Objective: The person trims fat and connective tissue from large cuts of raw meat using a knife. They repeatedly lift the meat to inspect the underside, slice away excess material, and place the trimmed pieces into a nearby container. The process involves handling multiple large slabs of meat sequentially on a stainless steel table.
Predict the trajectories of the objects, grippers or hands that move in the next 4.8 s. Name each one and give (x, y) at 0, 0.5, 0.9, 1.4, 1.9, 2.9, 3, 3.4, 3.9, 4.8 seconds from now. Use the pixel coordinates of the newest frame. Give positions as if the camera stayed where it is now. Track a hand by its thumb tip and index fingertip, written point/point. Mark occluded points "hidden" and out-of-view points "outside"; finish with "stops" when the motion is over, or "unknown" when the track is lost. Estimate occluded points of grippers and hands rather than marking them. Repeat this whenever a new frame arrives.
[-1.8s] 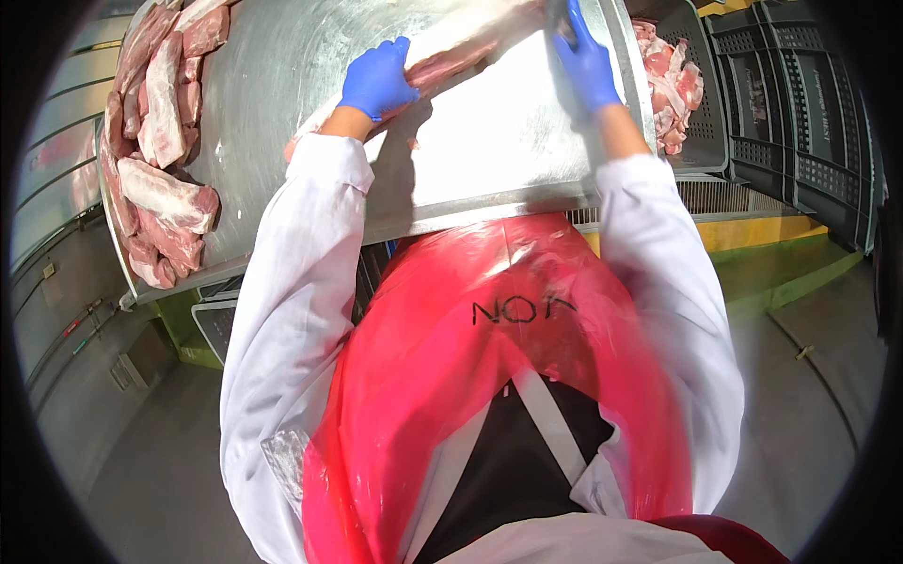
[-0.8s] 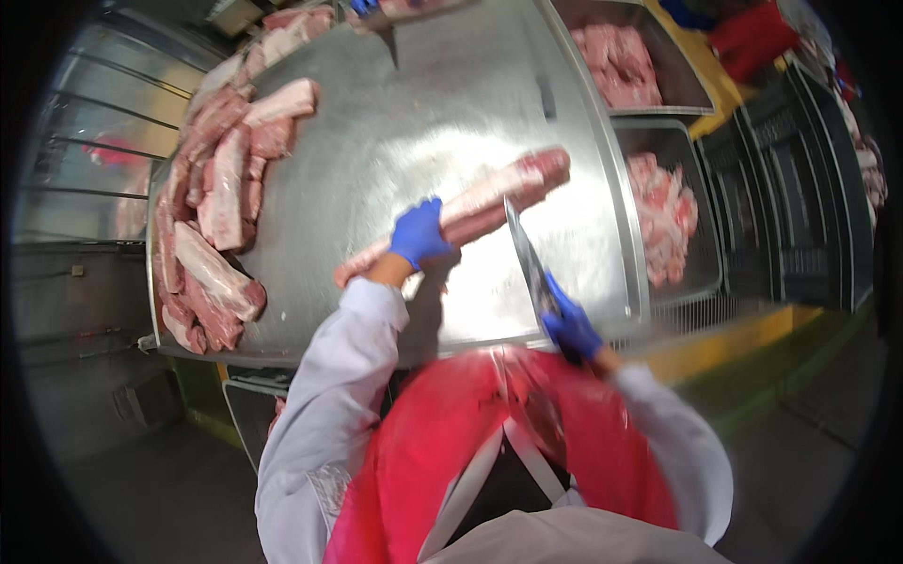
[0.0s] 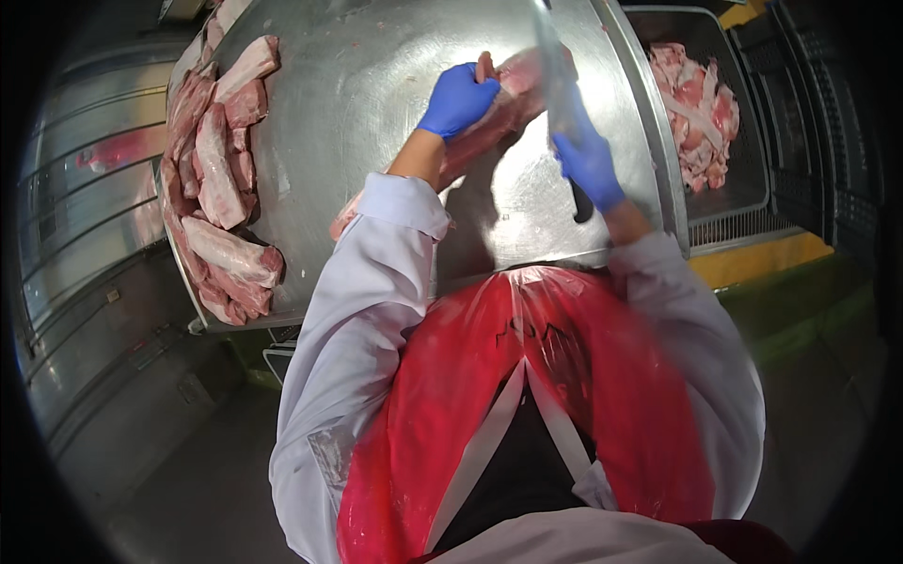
large black-handled knife: (562, 107) (522, 114) (508, 114) (471, 188) (439, 137) (382, 230) (388, 264) (396, 284) (556, 180) (602, 78)
long pork loin: (468, 138) (460, 138) (454, 126) (449, 139) (463, 138) (469, 137) (459, 141) (450, 138) (450, 138) (465, 156)
long pink meat strip: hidden hidden hidden hidden (430, 142) (350, 240) (329, 260) (229, 353) hidden hidden
left hand: (495, 82)/(490, 82) (505, 81)/(490, 83) (493, 68)/(485, 73) (456, 40)/(458, 80) (508, 104)/(498, 107) (354, 239)/(378, 239) (293, 250)/(319, 253) (200, 462)/(198, 457) (284, 375)/(258, 374) (448, 199)/(435, 177)
right hand: (558, 135)/(575, 89) (527, 139)/(528, 90) (500, 134)/(500, 91) (470, 207)/(473, 152) (438, 160)/(444, 123) (381, 242)/(382, 233) (380, 255)/(379, 242) (411, 291)/(384, 257) (557, 210)/(557, 153) (595, 104)/(619, 58)

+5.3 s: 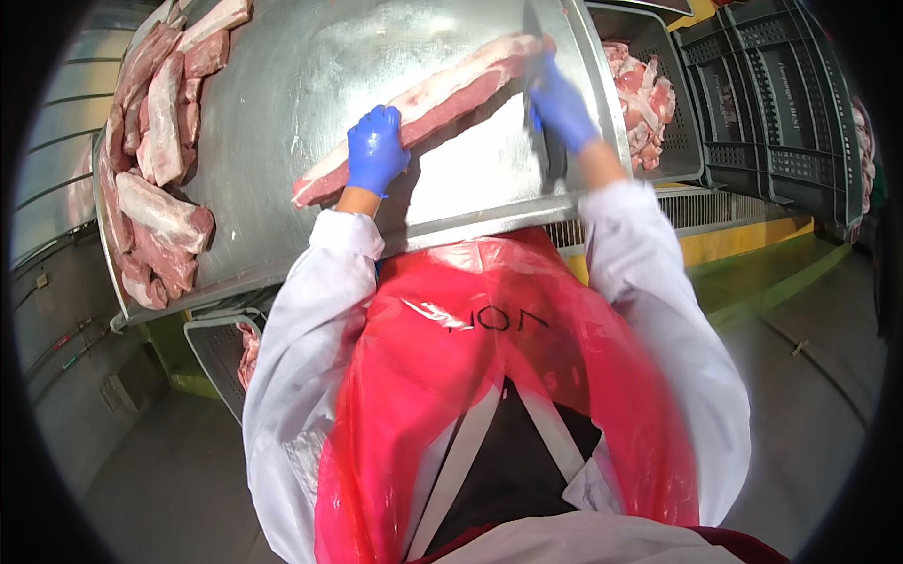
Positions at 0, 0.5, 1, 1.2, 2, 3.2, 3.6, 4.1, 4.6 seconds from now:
large black-handled knife: (538, 78) (584, 194) (613, 163) (606, 148) (520, 75) (461, 81) (453, 131) (587, 129) (432, 80)
long pork loin: (423, 113) (416, 116) (405, 115) (393, 102) (363, 79) (395, 79) (392, 90) (375, 112) (359, 113)
left hand: (400, 146)/(395, 124) (396, 150)/(388, 126) (508, 107)/(501, 103) (500, 77)/(491, 70) (377, 105)/(360, 57) (387, 105)/(380, 63) (386, 113)/(378, 69) (451, 81)/(439, 75) (413, 74)/(403, 79)
right hand: (539, 98)/(548, 59) (589, 216)/(596, 166) (609, 181)/(623, 140) (597, 170)/(610, 130) (514, 87)/(527, 50) (458, 92)/(465, 56) (457, 148)/(462, 101) (581, 154)/(595, 109) (439, 111)/(438, 66)

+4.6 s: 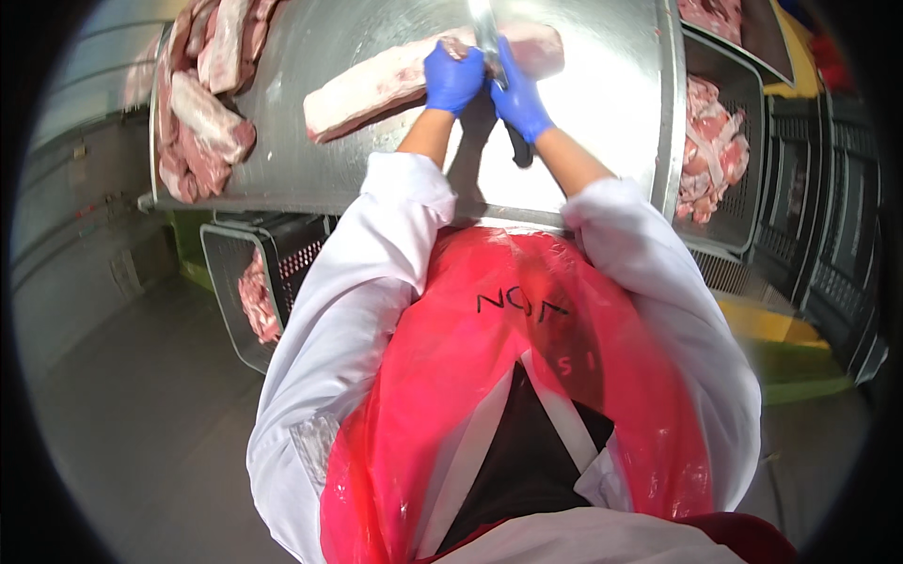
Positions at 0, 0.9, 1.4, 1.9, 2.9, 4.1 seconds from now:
large black-handled knife: (495, 63) (452, 91) (418, 118) (391, 137) (311, 139) (579, 157)
long pork loin: (420, 73) (414, 89) (398, 93) (385, 96) (403, 57) (403, 57)
wide strip of white fat: hidden (441, 49) (396, 67) (352, 74) (293, 61) (441, 166)
left hand: (476, 53)/(466, 54) (494, 53)/(476, 60) (438, 36)/(439, 60) (381, 25)/(390, 54) outside (543, 135)/(523, 114)
right hand: (494, 96)/(505, 51) (448, 118)/(454, 103) (407, 125)/(415, 106) (388, 152)/(395, 119) (307, 160)/(310, 142) (574, 176)/(597, 136)

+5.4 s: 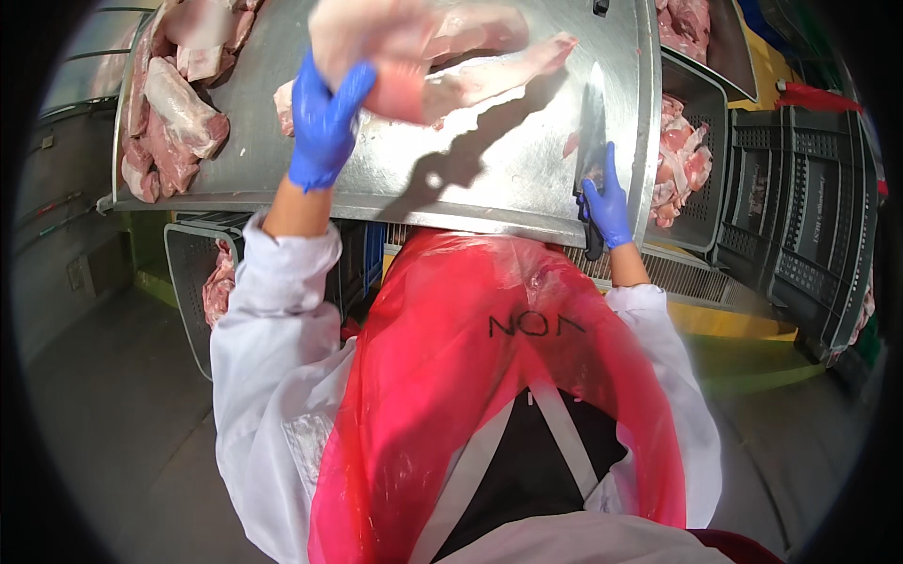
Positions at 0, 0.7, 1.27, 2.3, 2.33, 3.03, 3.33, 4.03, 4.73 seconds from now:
large black-handled knife: (591, 158) (528, 155) (487, 105) (659, 247) (660, 250) (575, 148) (529, 121) (563, 144) (584, 111)
long pork loin: (423, 39) (423, 39) (423, 39) (423, 39) (423, 39) (423, 39) (423, 39) (415, 71) (446, 106)
wide strip of white fat: (402, 82) (406, 147) (425, 161) hidden hidden hidden hidden hidden hidden
small meat trimmings: (570, 144) (570, 144) (570, 144) (549, 124) (549, 122) (230, 246) (226, 274) hidden hidden
left hand: (366, 67)/(364, 46) (458, 122)/(455, 118) (485, 168)/(489, 163) (559, 131)/(552, 110) (566, 150)/(566, 132) (214, 223)/(211, 221) (222, 277)/(212, 277) (410, 103)/(423, 47) (438, 149)/(446, 88)
right hand: (588, 181)/(616, 142) (543, 177)/(529, 135) (508, 132)/(484, 93) (638, 271)/(669, 250) (640, 274)/(671, 255) (576, 174)/(594, 128) (530, 144)/(543, 100) (555, 161)/(587, 131) (576, 130)/(593, 98)

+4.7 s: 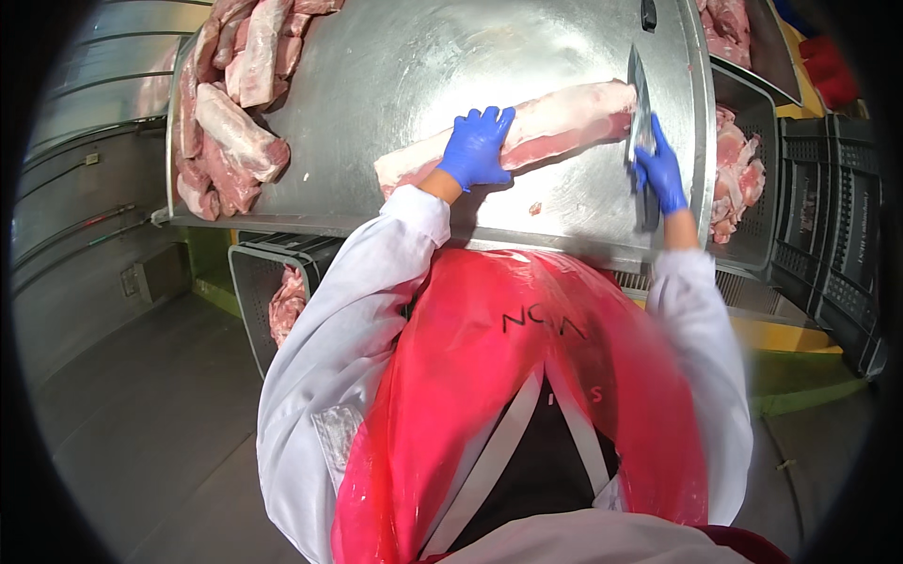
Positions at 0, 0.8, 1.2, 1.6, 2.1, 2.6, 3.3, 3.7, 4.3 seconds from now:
large black-handled knife: (642, 134) (621, 131) (607, 169) (629, 231) (663, 165) (602, 111) (577, 122) (549, 143) (520, 142)
long pork loin: (511, 135) (514, 128) (513, 133) (519, 129) (524, 120) (526, 133) stops
thin strip of fat and sinew: hidden hidden hidden hidden hidden hidden (592, 72) (555, 92) (519, 113)
left hand: (504, 176)/(508, 115) (506, 171)/(512, 110) (502, 169)/(508, 110) (536, 152)/(522, 104) (603, 113)/(610, 95) (576, 88)/(567, 73) (587, 81)/(586, 60) (582, 64)/(582, 48) (571, 49)/(576, 32)
right hand: (636, 155)/(651, 120) (614, 149)/(634, 110) (601, 181)/(620, 144) (634, 248)/(651, 208) (651, 176)/(677, 150) (596, 123)/(608, 85) (574, 152)/(574, 108) (554, 159)/(555, 111) (521, 156)/(524, 111)

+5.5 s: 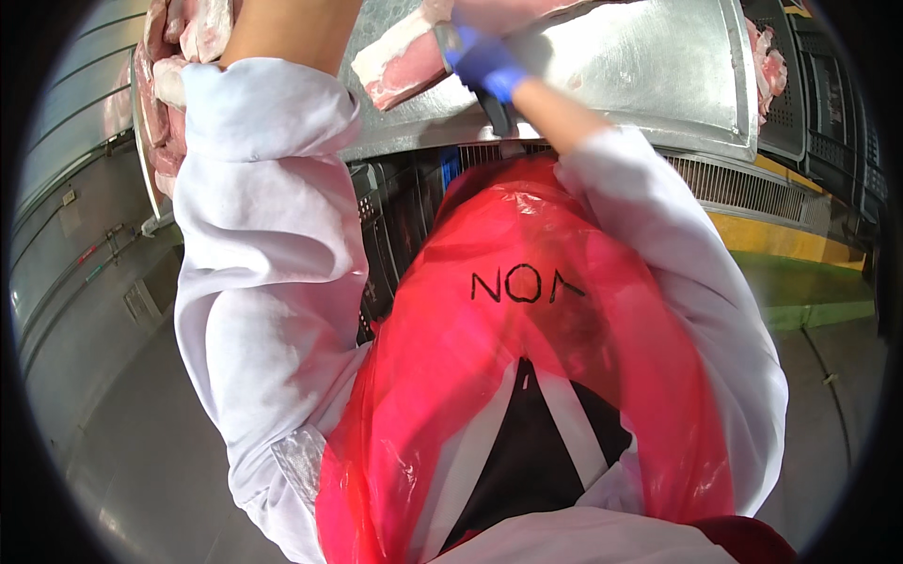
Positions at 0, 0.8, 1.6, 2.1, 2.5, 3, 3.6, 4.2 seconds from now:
large black-handled knife: (451, 48) (398, 109) (536, 37) outside (676, 38) (676, 8) outside (576, 2)
long pork loin: hidden outside outside (471, 28) (528, 65) (549, 58) (525, 57) (524, 65)
right hand: (456, 61)/(455, 18) (397, 109)/(393, 60) (536, 41)/outside outside (686, 53)/(677, 19) (669, 13)/outside outside (585, 11)/outside

